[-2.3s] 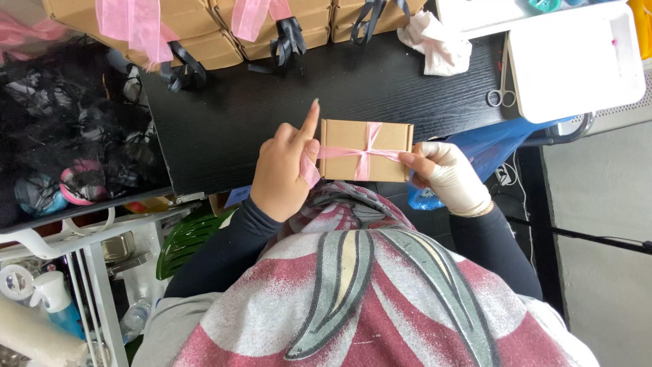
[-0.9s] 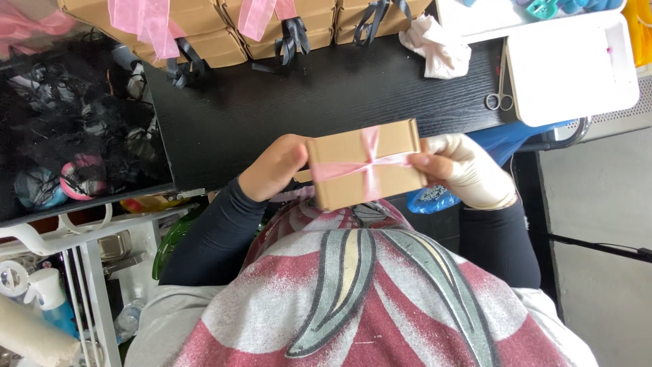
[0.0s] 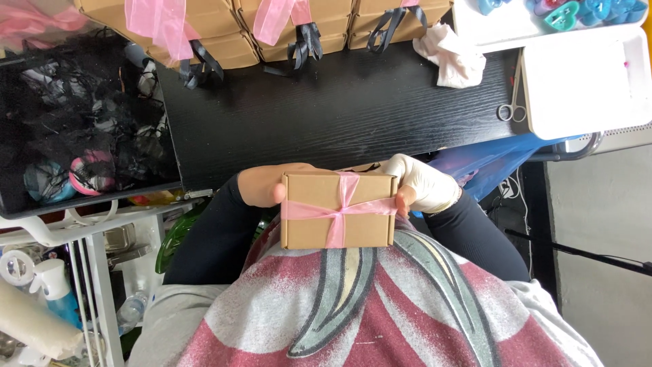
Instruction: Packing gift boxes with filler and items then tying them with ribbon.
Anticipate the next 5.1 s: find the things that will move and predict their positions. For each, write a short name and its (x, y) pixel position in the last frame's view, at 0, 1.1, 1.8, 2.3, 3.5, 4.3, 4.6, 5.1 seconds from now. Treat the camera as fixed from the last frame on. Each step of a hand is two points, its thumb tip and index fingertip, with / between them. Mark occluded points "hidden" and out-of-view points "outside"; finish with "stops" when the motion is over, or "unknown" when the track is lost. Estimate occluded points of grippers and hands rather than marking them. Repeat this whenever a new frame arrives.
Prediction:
small closed cardboard gift box: (338, 210) (345, 153) (347, 119) (348, 129) stops
sheer pink ribbon: (339, 212) (345, 150) (349, 113) (349, 117) (348, 121) (352, 129) stops
left hand: (278, 190)/(342, 184) (310, 111)/(327, 111) (343, 107)/(329, 65) (351, 157)/(332, 140) (220, 80)/(241, 74) (274, 79)/(260, 89) (322, 125)/(305, 123) (353, 143)/(344, 126)
right hand: (406, 202)/(398, 208) (386, 151)/(400, 160) (393, 109)/(406, 133) (394, 114)/(407, 140) (405, 129)/(387, 137) (420, 132)/(389, 137) (419, 132)/(397, 143) (400, 131)/(393, 149)

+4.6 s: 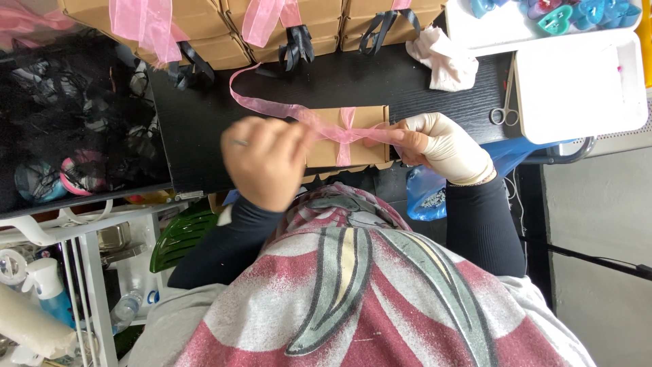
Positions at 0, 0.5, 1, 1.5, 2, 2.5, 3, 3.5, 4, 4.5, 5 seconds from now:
small closed cardboard gift box: (345, 136) (345, 136) (345, 136) (345, 136) (345, 136) (337, 119) (337, 119) (344, 115) (336, 126) (333, 133) (336, 135)
sheer pink ribbon: (345, 135) (345, 136) (343, 127) (341, 125) (340, 126) (346, 118) (340, 118) (345, 120) (338, 133) (341, 129) (342, 136)
left hand: (315, 131)/(298, 129) (346, 148)/(337, 132) (349, 133)/(343, 103) (339, 134)/(334, 86) (333, 133)/(335, 89) (349, 128)/(370, 93) (339, 155)/(308, 155) (309, 164)/(302, 169) (312, 197)/(314, 191) (329, 134)/(349, 119) (338, 153)/(346, 131)
right hand: (411, 137)/(390, 148) (392, 136)/(386, 154) (377, 136)/(386, 159) (351, 164)/(364, 142) (345, 164)/(356, 149) (375, 198)/(383, 200) (407, 154)/(387, 160) (386, 124)/(367, 115) (358, 148)/(347, 131) (353, 159)/(346, 146) (362, 157)/(346, 147)

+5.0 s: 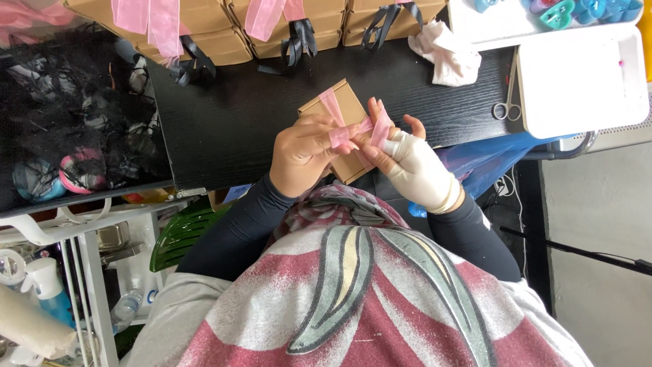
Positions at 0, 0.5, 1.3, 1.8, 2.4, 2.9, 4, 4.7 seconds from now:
small closed cardboard gift box: (341, 131) (351, 148) (346, 134) (343, 131) (347, 130) (352, 137) stops
sheer pink ribbon: (348, 133) (360, 150) (359, 143) (357, 139) (358, 136) (363, 147) (362, 143) (356, 139)
left hand: (343, 149)/(353, 128) (352, 155)/(363, 150) (355, 136)/(368, 128) (352, 136)/(366, 123) (366, 132)/(365, 125) (370, 150)/(371, 139) (358, 155)/(361, 126) (318, 152)/(305, 139)
right hand: (367, 154)/(352, 144) (408, 130)/(378, 132) (361, 223)/(368, 218) (360, 205)/(368, 159) (363, 169)/(381, 167) (370, 150)/(386, 144) (382, 144)/(393, 139) (403, 118)/(404, 110)

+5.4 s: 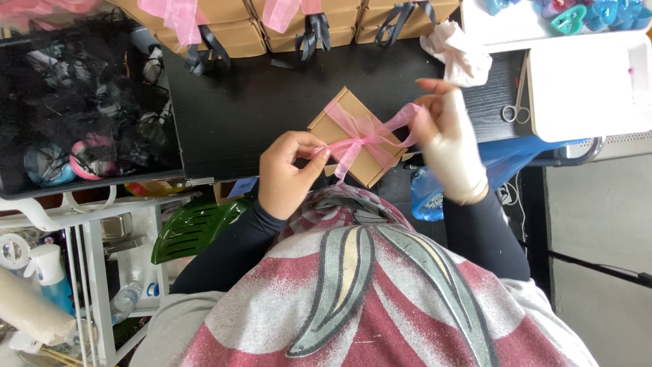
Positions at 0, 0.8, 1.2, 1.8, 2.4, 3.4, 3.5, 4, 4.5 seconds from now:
small closed cardboard gift box: (357, 138) (353, 96) outside outside hidden hidden hidden hidden hidden
sheer pink ribbon: (365, 140) (364, 91) outside outside hidden hidden hidden hidden hidden
open empty cardboard box: hidden hidden hidden hidden hidden hidden (389, 160) (496, 190) (403, 113)
left hand: (328, 151)/(321, 145) (277, 138)/(272, 131) (278, 140)/(273, 131) (293, 146)/(290, 138) (332, 151)/(328, 145) (327, 148)/(323, 136) (328, 146)/(324, 136) (329, 139)/(322, 140) (357, 147)/(358, 113)
right hand: (409, 121)/(416, 87) (364, 144)/(359, 48) outside (381, 56)/outside (369, 170)/(377, 159) (370, 151)/(377, 144) (382, 167)/(396, 144) (446, 219)/(428, 154) (390, 179)/(396, 118)

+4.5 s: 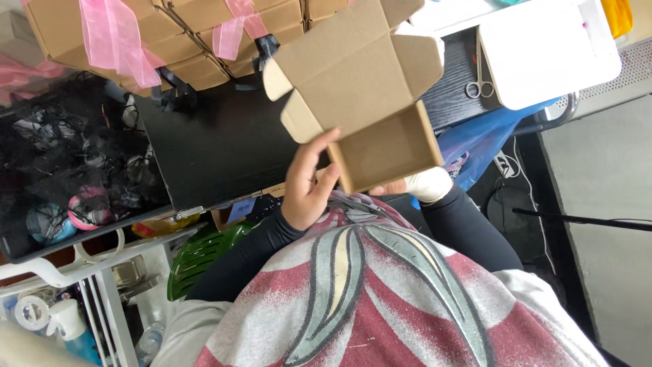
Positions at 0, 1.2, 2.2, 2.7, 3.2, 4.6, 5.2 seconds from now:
open empty cardboard box: (372, 127) (371, 93) stops
black and white shredded paper filler: hidden (429, 181) (394, 187) (435, 149) (411, 159) stops
blue plastic bag: (477, 148) (490, 151) (489, 145) (509, 137) (487, 136) stops
left hand: (337, 166)/(333, 132) (404, 196)/(409, 192) (391, 175)/(406, 161) (401, 165)/(407, 141) (396, 166)/(407, 143) (390, 172)/(385, 164) (393, 170)/(380, 163)
right hand: (377, 189)/(373, 128) (384, 191)/(384, 188) (391, 172)/(395, 165) (433, 155)/(431, 138) (400, 160)/(397, 148) (412, 160)/(408, 149) (400, 165)/(397, 155)

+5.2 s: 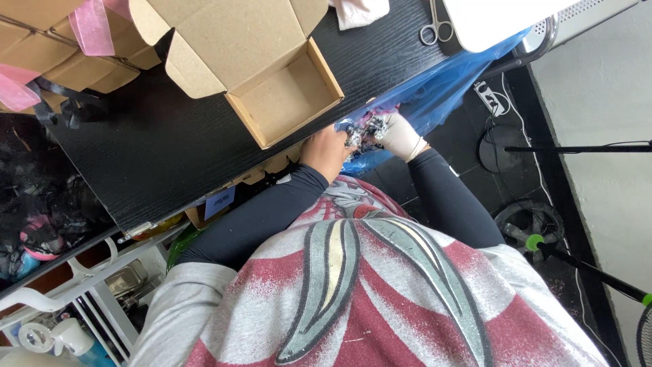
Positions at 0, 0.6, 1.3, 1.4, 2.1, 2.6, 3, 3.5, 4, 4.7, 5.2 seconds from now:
black and white shredded paper filler: (366, 133) (404, 112) (443, 96) (437, 93) (370, 153) (344, 192) (294, 181) (297, 179) (289, 162) (301, 159) (299, 169)
left hand: (354, 149)/(340, 143) (347, 156)/(338, 150) (345, 157)/(337, 151) (346, 155)/(339, 145) (349, 154)/(362, 134) (337, 155)/(366, 151) (289, 151)/(297, 115) (294, 158)/(319, 141) (244, 142)/(288, 111) (296, 148)/(318, 118) (286, 148)/(304, 107)
right hand: (366, 141)/(361, 131) (408, 100)/(404, 93) (436, 96)/(444, 87) (426, 94)/(432, 86) (377, 161)/(363, 157) (336, 224)/(331, 204) (314, 180)/(304, 172) (296, 156)/(281, 163) (301, 160)/(302, 144) (283, 165)/(256, 144) (332, 149)/(310, 162)

